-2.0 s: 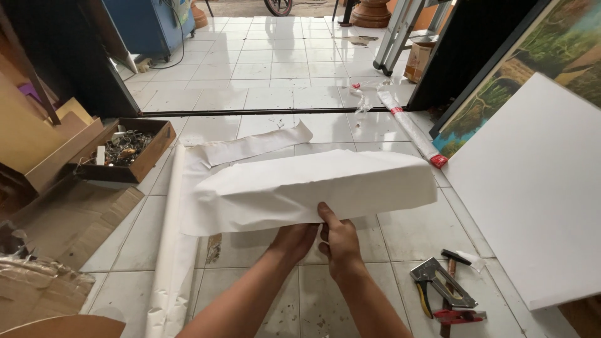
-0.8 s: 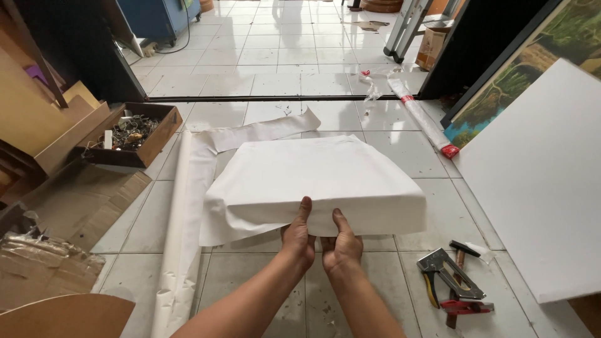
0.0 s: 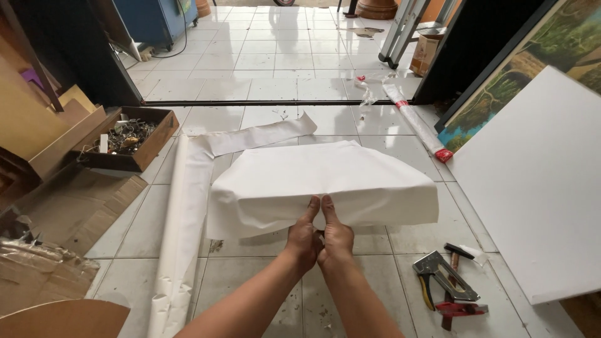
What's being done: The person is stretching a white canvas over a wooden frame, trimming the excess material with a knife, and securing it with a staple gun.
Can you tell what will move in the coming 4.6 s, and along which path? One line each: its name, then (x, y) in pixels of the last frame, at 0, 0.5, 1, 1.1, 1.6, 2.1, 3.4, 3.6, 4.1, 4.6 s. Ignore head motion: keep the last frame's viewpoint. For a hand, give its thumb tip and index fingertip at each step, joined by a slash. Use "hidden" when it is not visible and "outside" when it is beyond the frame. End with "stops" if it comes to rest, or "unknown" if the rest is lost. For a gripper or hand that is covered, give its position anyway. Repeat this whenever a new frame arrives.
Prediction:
white canvas on wooden frame: (319, 181) (319, 182) (317, 191) (317, 193) (316, 193) (322, 186) (316, 207) (322, 210) (320, 228) (320, 228)
red utility knife: (461, 309) (461, 309) (461, 309) (461, 309) (461, 309) (461, 309) (461, 309) (461, 309) (479, 314) (391, 276)
left hand: (316, 192)/(312, 206) (313, 196)/(312, 204) (325, 203)/(306, 231) (320, 209)/(303, 236) (309, 219)/(298, 241) (313, 205)/(301, 233) (293, 259)/(305, 256) (324, 279)/(332, 290) (353, 297)/(347, 271) (335, 337)/(326, 313)
right hand: (326, 194)/(332, 218) (326, 194)/(334, 215) (321, 220)/(333, 237) (325, 224)/(337, 241) (344, 225)/(347, 243) (327, 215)/(330, 235) (467, 287)/(462, 283) (485, 299)/(500, 304) (483, 308)/(490, 320) (389, 275)/(391, 270)

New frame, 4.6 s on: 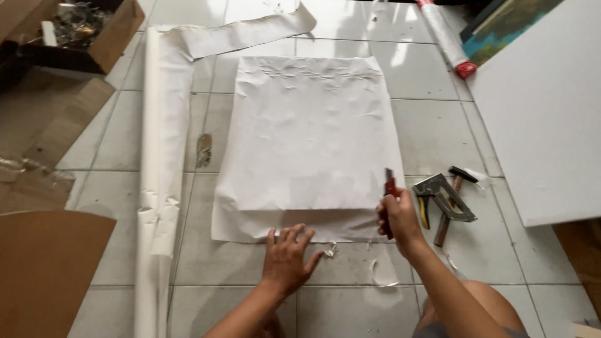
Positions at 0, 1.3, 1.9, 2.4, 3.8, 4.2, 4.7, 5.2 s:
red utility knife: (389, 199) (220, 233) (242, 235) (272, 233) (266, 238) (302, 236) (326, 241) (321, 239)
thin white canvas strip: hidden hidden hidden (239, 241) (257, 245) (269, 245) (289, 253) (297, 250)
left hand: (322, 253)/(314, 232) (205, 240)/(220, 217) (203, 243)/(219, 216) (200, 245)/(218, 215) (254, 242)/(249, 246) (250, 242)/(247, 247) (294, 250)/(280, 245) (303, 253)/(293, 257)
right hand: (383, 198)/(385, 192) (229, 239)/(237, 235) (250, 240)/(260, 235) (280, 241)/(290, 237) (269, 242)/(284, 241) (304, 242)/(319, 241) (324, 246)/(343, 247) (322, 243)/(341, 246)

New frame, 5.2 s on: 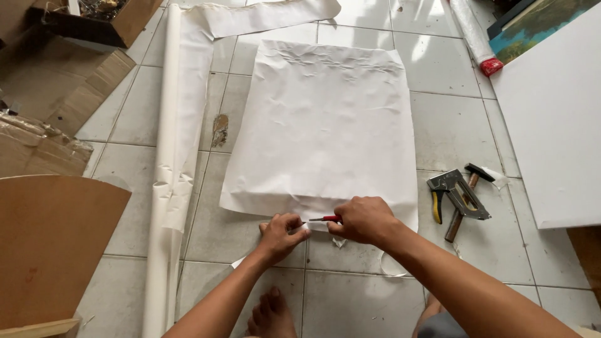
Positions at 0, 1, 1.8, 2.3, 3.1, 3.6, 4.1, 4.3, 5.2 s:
red utility knife: (331, 219) (381, 226) (435, 223) (489, 229) (464, 236) (448, 241) stops
thin white canvas strip: (305, 228) (306, 231) (338, 219) (331, 214) (348, 240) (285, 235) (315, 248) stops
left hand: (310, 232)/(301, 235) (301, 235)/(288, 240) (317, 224)/(319, 228) (307, 223)/(313, 221) (333, 248)/(323, 254) (263, 241)/(269, 234) (290, 203)/(277, 175) (289, 198)/(267, 174) (255, 192)/(239, 189)
right hand: (331, 223)/(349, 228) (376, 231)/(390, 231) (412, 231)/(427, 237) (469, 238)/(488, 247) (403, 215)/(420, 239) (418, 212)/(431, 213) (381, 211)/(401, 187) (379, 212)/(399, 189) (391, 198)/(401, 190)

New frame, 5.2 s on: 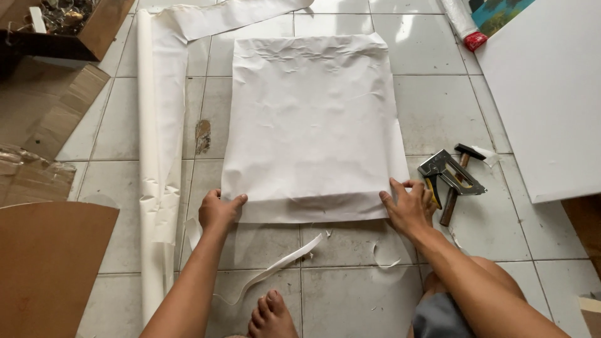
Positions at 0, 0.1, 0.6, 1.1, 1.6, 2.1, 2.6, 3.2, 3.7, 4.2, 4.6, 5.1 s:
white canvas on wooden frame: (313, 127) (313, 128) (311, 127) (315, 129) (316, 122) (322, 121) (312, 114) (321, 82) outside outside outside outside
left hand: (243, 199)/(226, 197) (244, 199)/(228, 197) (236, 187)/(226, 186) (228, 190)/(224, 187) (231, 183)/(230, 179) (237, 178)/(237, 173) (208, 198)/(234, 179) (327, 150)/(330, 138) (349, 21)/(332, 7) outside outside outside
right hand: (381, 191)/(391, 182) (381, 187)/(389, 180) (401, 176)/(401, 177) (404, 182)/(408, 184) (433, 171)/(429, 169) (393, 171)/(370, 179) (337, 171)/(333, 170) (337, 125)/(323, 140) outside/(351, 45) outside outside outside

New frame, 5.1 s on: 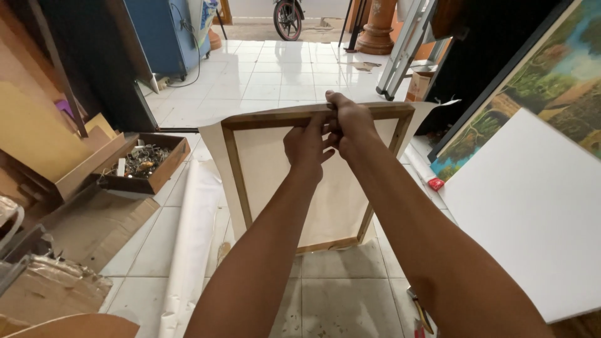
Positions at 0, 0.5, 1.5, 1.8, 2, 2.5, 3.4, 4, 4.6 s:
white canvas on wooden frame: (305, 178) (294, 176) (299, 172) (303, 167) (311, 154) (316, 199) (296, 168) (298, 175) (293, 174)
left hand: (325, 118)/(321, 121) (310, 125)/(312, 127) (301, 117)/(293, 120) (302, 121)/(295, 123) (300, 136)/(298, 136) (300, 222)/(324, 231) (291, 112)/(300, 134) (296, 126)/(309, 107) (289, 114)/(298, 105)
right hand: (330, 92)/(329, 109) (312, 116)/(318, 139) (341, 108)/(340, 117) (346, 117)/(343, 118) (346, 135)/(342, 133) (345, 219)/(330, 208) (319, 100)/(332, 133) (301, 132)/(334, 163) (332, 111)/(318, 101)

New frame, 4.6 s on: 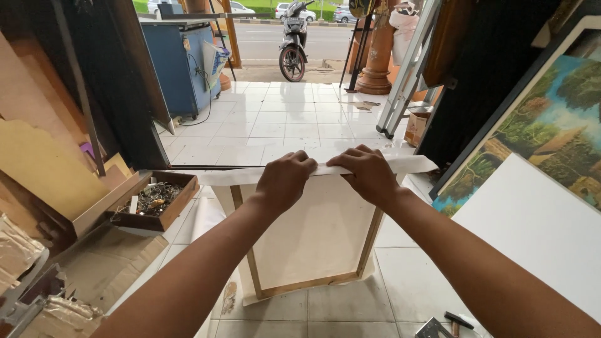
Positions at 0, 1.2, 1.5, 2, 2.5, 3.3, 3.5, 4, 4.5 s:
left hand: (304, 175)/(312, 167) (315, 174)/(317, 169) (321, 182)/(322, 177) (314, 184)/(316, 185) (303, 178)/(306, 174) (319, 164)/(314, 160) (318, 166)/(312, 162) (316, 166)/(309, 159) (325, 179)/(311, 158)
right hand: (341, 172)/(329, 164) (345, 173)/(341, 166) (348, 181)/(346, 177) (351, 187)/(347, 186) (337, 157)/(339, 148) (324, 168)/(326, 158) (320, 168)/(322, 145) (329, 171)/(328, 155) (342, 169)/(327, 150)

